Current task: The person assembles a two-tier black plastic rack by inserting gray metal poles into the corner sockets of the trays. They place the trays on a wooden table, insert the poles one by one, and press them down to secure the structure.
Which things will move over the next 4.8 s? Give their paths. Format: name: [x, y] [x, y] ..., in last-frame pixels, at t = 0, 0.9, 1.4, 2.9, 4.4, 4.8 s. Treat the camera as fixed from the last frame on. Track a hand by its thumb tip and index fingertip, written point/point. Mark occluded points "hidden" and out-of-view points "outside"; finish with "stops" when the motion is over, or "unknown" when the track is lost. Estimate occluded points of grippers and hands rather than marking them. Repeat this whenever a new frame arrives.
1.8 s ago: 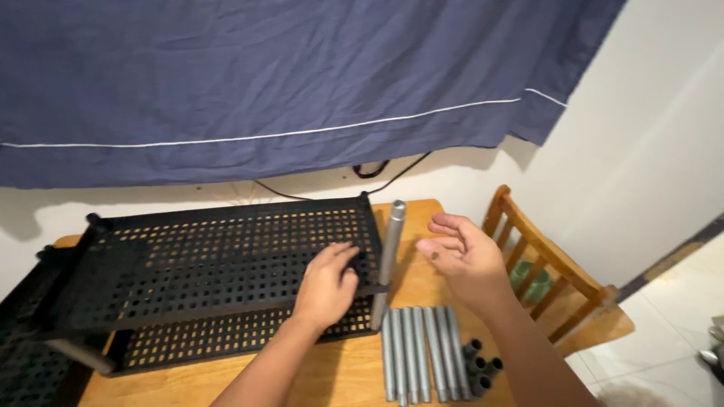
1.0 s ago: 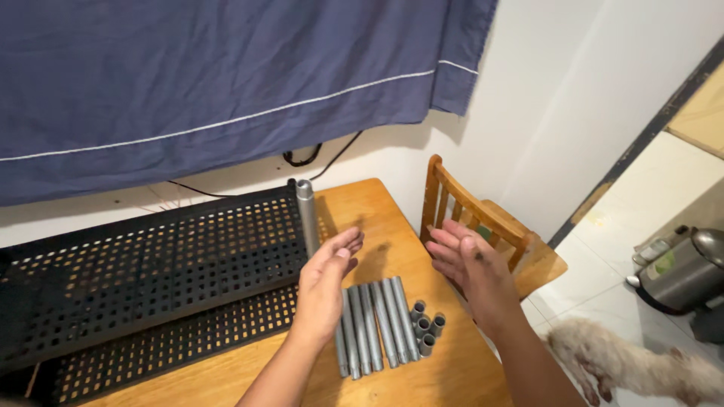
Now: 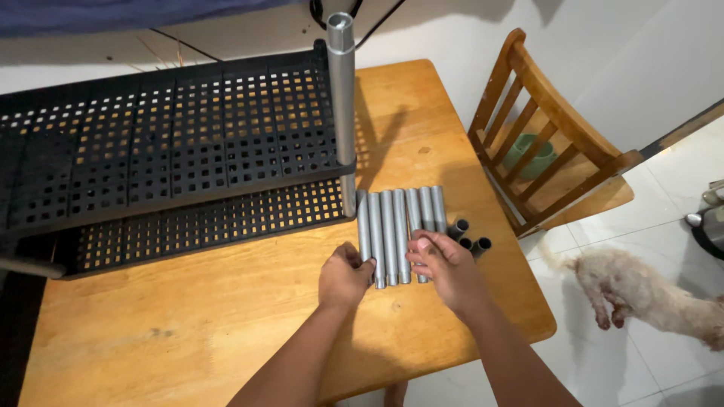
gray metal pole: [364, 235] [407, 199] [374, 150] outside outside outside
left hand: [373, 262]/[357, 263] [372, 244]/[377, 231] [291, 178]/[286, 145] outside outside [67, 207]/[13, 184]
right hand: [424, 239]/[415, 235] [437, 195]/[434, 179] [474, 144]/[457, 116] outside outside outside

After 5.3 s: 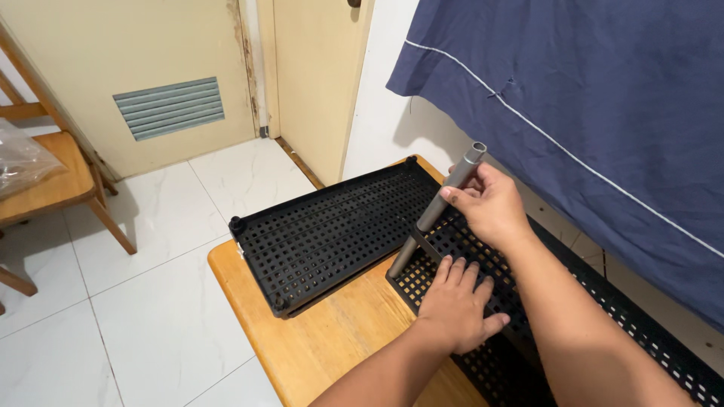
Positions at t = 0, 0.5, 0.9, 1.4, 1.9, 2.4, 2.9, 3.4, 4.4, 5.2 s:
right hand: [447, 191]/[452, 175] [440, 190]/[458, 175] [446, 185]/[454, 173] [439, 183]/[460, 173] [443, 183]/[456, 168] [434, 181]/[458, 170] [448, 184]/[451, 168] [436, 174]/[461, 169] [438, 172]/[466, 171] [450, 176]/[458, 161]

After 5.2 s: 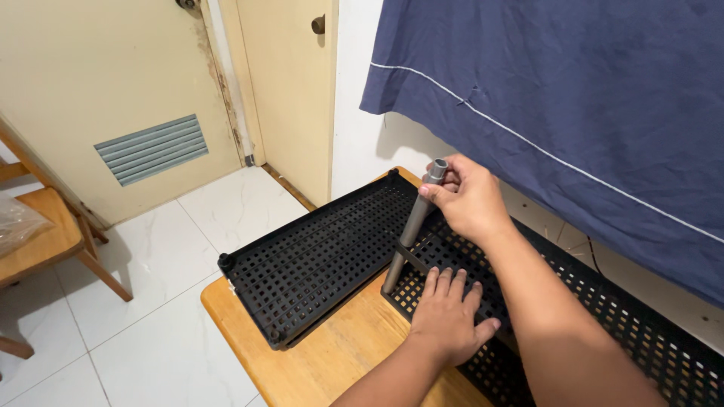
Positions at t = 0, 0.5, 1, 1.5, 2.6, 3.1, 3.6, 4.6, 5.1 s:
right hand: [424, 188]/[429, 172] [412, 184]/[438, 178] [422, 186]/[426, 170] [411, 183]/[440, 178] [406, 186]/[437, 180] [424, 189]/[422, 171] [415, 182]/[442, 176] [418, 186]/[432, 172] [412, 180]/[441, 178]

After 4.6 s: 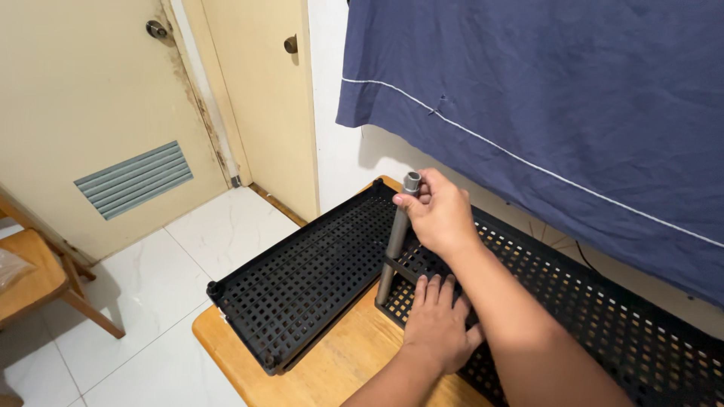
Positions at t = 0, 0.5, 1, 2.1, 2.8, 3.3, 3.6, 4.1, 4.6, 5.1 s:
left hand: [488, 323]/[467, 283] [481, 334]/[469, 283] [487, 326]/[467, 284] [483, 330]/[469, 281] [488, 329]/[469, 287] [483, 348]/[476, 290] [486, 329]/[470, 290] [480, 346]/[474, 294] [490, 330]/[476, 285] [517, 334]/[489, 292]
right hand: [397, 196]/[410, 181] [390, 191]/[419, 187] [399, 204]/[403, 188] [389, 207]/[410, 198] [399, 216]/[404, 204] [388, 210]/[417, 209] [399, 219]/[413, 211] [387, 212]/[414, 211] [420, 258]/[443, 235] [612, 337]/[620, 319]

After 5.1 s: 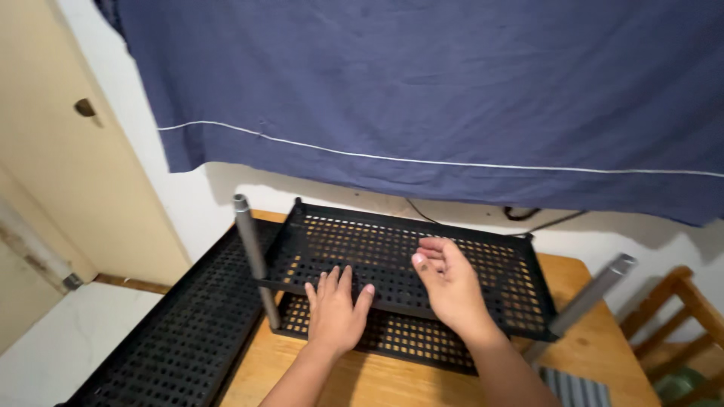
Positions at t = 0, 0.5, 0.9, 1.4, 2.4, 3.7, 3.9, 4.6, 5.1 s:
gray metal pole: [550, 388] [550, 388] [550, 388] [550, 388] [550, 388] outside outside [630, 348] [618, 320]
left hand: [369, 288]/[345, 267] [471, 253]/[466, 231] [560, 247]/[550, 219] [590, 272]/[573, 245] [527, 399]/[518, 388] outside outside [601, 341]/[587, 332] [528, 306]/[517, 278]
right hand: [417, 257]/[421, 243] [601, 268]/[584, 242] outside/[721, 257] outside outside/[612, 406] outside outside [710, 405]/[691, 389] [699, 356]/[694, 323]

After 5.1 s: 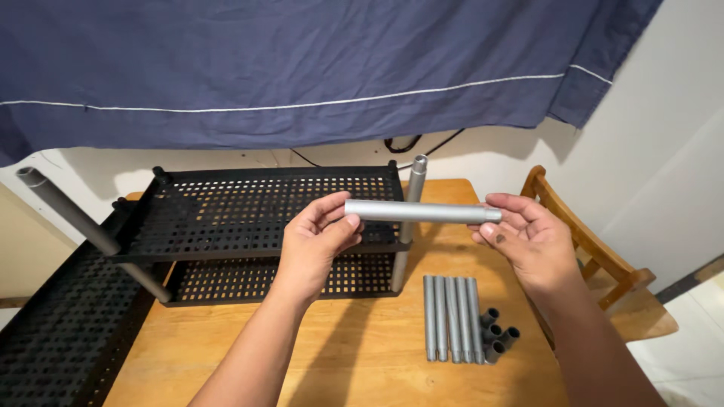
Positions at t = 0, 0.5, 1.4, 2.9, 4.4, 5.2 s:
gray metal pole: [423, 211] [366, 209] [305, 191] [399, 130] stops
left hand: [351, 218]/[348, 196] [301, 219]/[295, 203] [314, 245]/[327, 229] [390, 220]/[359, 195] stops
right hand: [489, 227]/[490, 201] [438, 216]/[437, 183] [318, 153]/[313, 121] [398, 135]/[397, 122] [390, 133]/[399, 125] [393, 130]/[392, 110]

